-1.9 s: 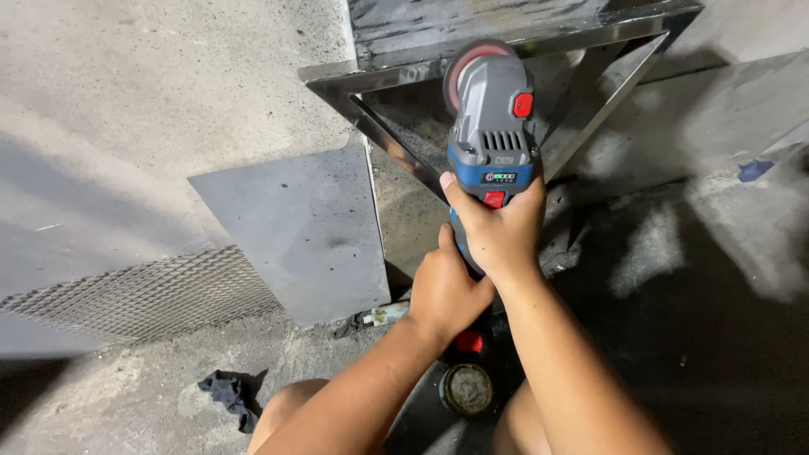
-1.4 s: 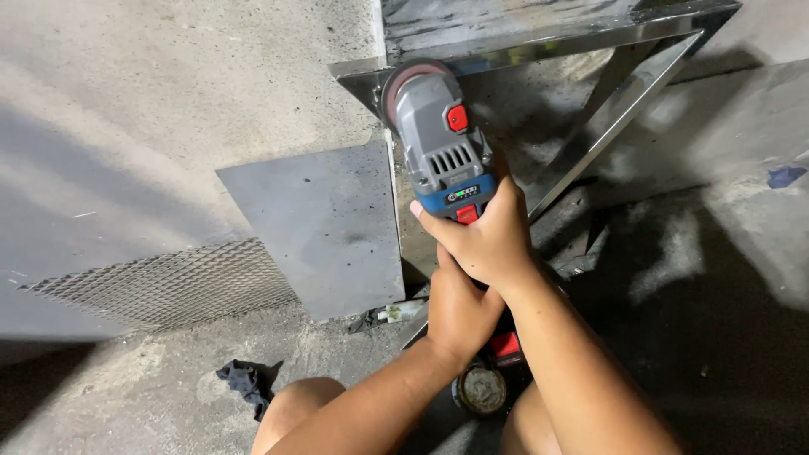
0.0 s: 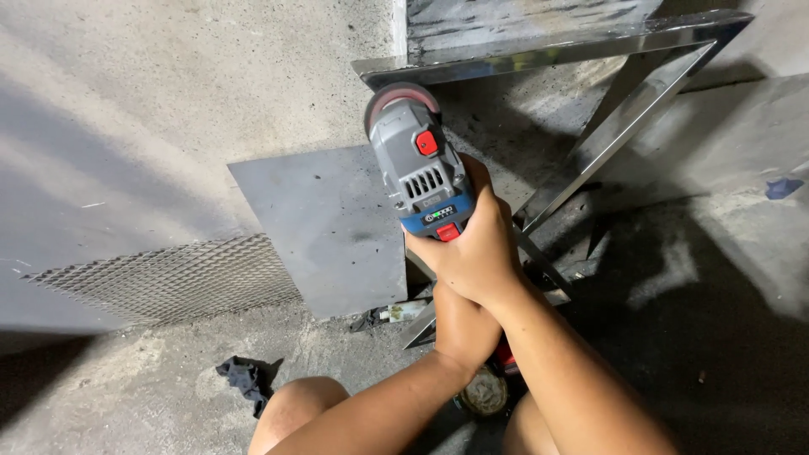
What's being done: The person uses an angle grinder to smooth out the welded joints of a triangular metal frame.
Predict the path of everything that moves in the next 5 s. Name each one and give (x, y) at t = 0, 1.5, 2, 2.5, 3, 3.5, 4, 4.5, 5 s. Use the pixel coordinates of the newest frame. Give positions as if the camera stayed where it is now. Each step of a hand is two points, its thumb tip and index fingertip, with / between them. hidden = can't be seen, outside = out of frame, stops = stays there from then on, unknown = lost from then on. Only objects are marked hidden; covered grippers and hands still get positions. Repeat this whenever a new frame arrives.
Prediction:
blue and gray cordless angle grinder: (440, 219) (451, 215) (452, 214) (457, 220) (455, 215) (443, 209) (432, 202) (434, 215) (440, 223)
left hand: (511, 284)/(486, 257) (512, 288)/(477, 250) (512, 285)/(477, 251) (516, 288)/(480, 253) (514, 285)/(478, 251) (503, 279)/(467, 248) (494, 270)/(459, 242) (496, 279)/(460, 250) (500, 281)/(464, 253)
right hand: (406, 230)/(442, 165) (414, 224)/(452, 168) (415, 222)/(453, 163) (422, 230)/(459, 175) (420, 225)/(456, 171) (406, 216)/(444, 158) (389, 209)/(432, 150) (397, 222)/(434, 163) (402, 228)/(443, 171)

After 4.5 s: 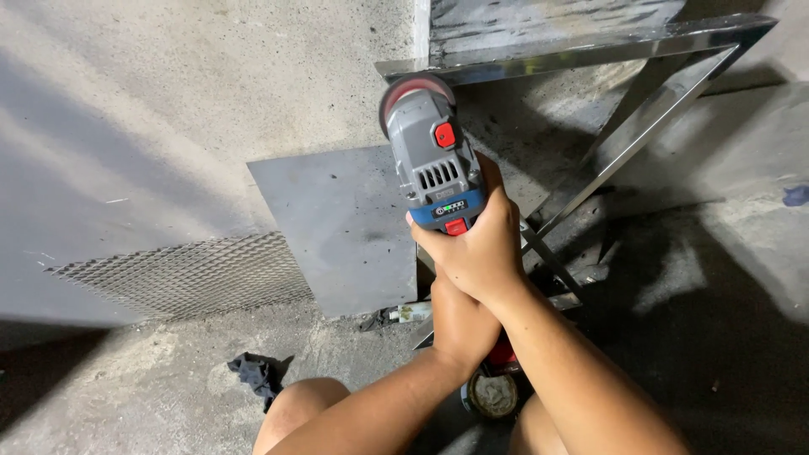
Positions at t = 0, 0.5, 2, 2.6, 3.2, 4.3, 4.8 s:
blue and gray cordless angle grinder: (449, 212) (455, 220) (462, 208) (475, 209) (482, 222) (472, 210) (455, 203)
left hand: (509, 277)/(474, 248) (513, 280)/(477, 251) (520, 276)/(485, 250) (526, 276)/(482, 249) (525, 295)/(488, 270) (517, 285)/(478, 249) (512, 273)/(473, 239)
right hand: (413, 218)/(451, 161) (417, 225)/(460, 169) (423, 218)/(462, 161) (435, 219)/(477, 171) (447, 229)/(480, 186) (434, 217)/(470, 170) (419, 213)/(454, 168)

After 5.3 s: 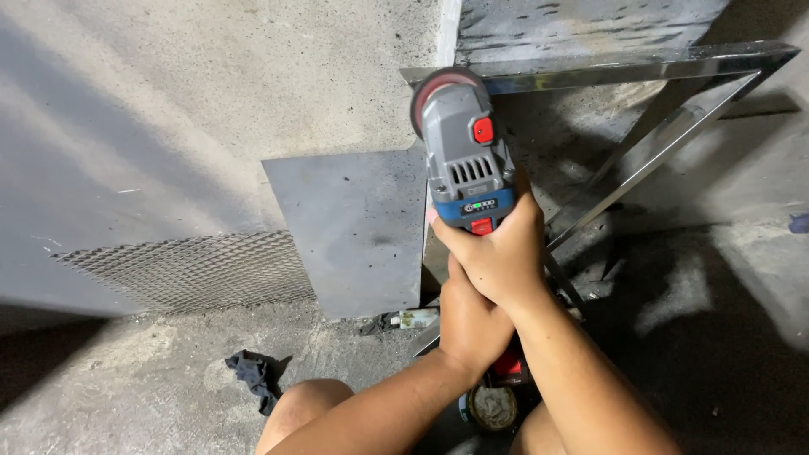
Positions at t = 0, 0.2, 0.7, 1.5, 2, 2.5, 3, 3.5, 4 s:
blue and gray cordless angle grinder: (475, 210) (477, 217) (468, 203) (488, 203) (480, 219) (473, 218) (471, 218) (474, 226) (477, 231)
left hand: (520, 283)/(479, 257) (524, 287)/(481, 259) (519, 279)/(476, 248) (512, 299)/(499, 255) (511, 301)/(492, 267) (507, 290)/(484, 256) (506, 288)/(481, 254) (509, 298)/(486, 267) (510, 302)/(488, 269)
right hand: (434, 217)/(474, 177) (439, 224)/(478, 184) (427, 214)/(468, 172) (448, 210)/(482, 172) (442, 224)/(484, 171) (435, 221)/(478, 163) (433, 221)/(470, 164) (437, 231)/(481, 171) (441, 234)/(484, 176)

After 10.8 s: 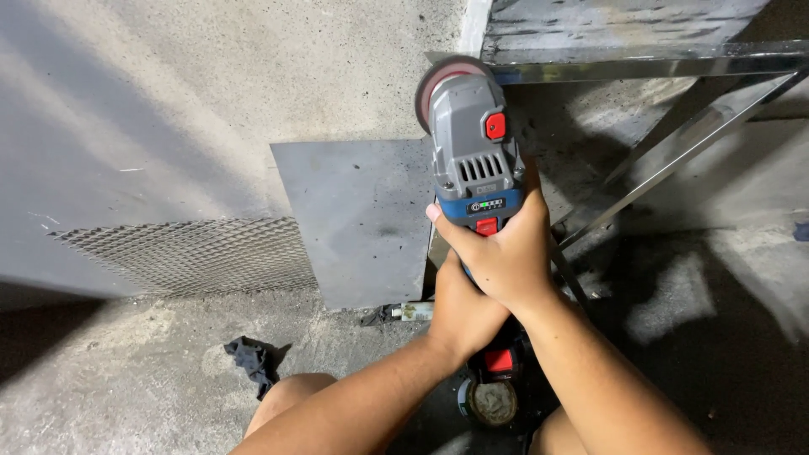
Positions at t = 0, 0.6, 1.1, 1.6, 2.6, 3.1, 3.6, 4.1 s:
blue and gray cordless angle grinder: (482, 211) (483, 217) (490, 225) (492, 216) (497, 207) (494, 215) (495, 215) (502, 201)
right hand: (429, 211)/(483, 157) (435, 218)/(487, 170) (443, 225)/(497, 178) (443, 215)/(497, 172) (446, 203)/(504, 162) (442, 211)/(502, 169) (444, 213)/(502, 171) (442, 203)/(499, 162)

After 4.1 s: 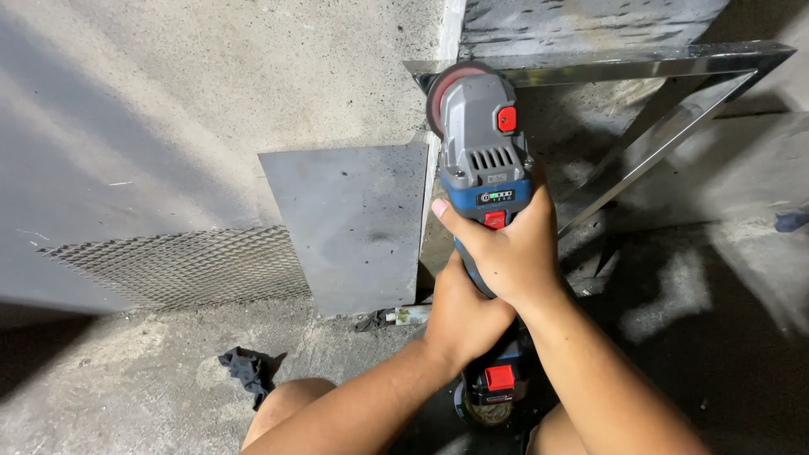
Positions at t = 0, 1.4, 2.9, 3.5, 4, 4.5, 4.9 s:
blue and gray cordless angle grinder: (490, 203) (483, 210) (483, 206) (481, 204) (477, 219) (480, 225) (478, 208)
right hand: (433, 207)/(486, 166) (435, 214)/(480, 174) (443, 212)/(480, 168) (432, 208)/(483, 167) (437, 226)/(477, 182) (434, 228)/(481, 183) (432, 213)/(479, 170)

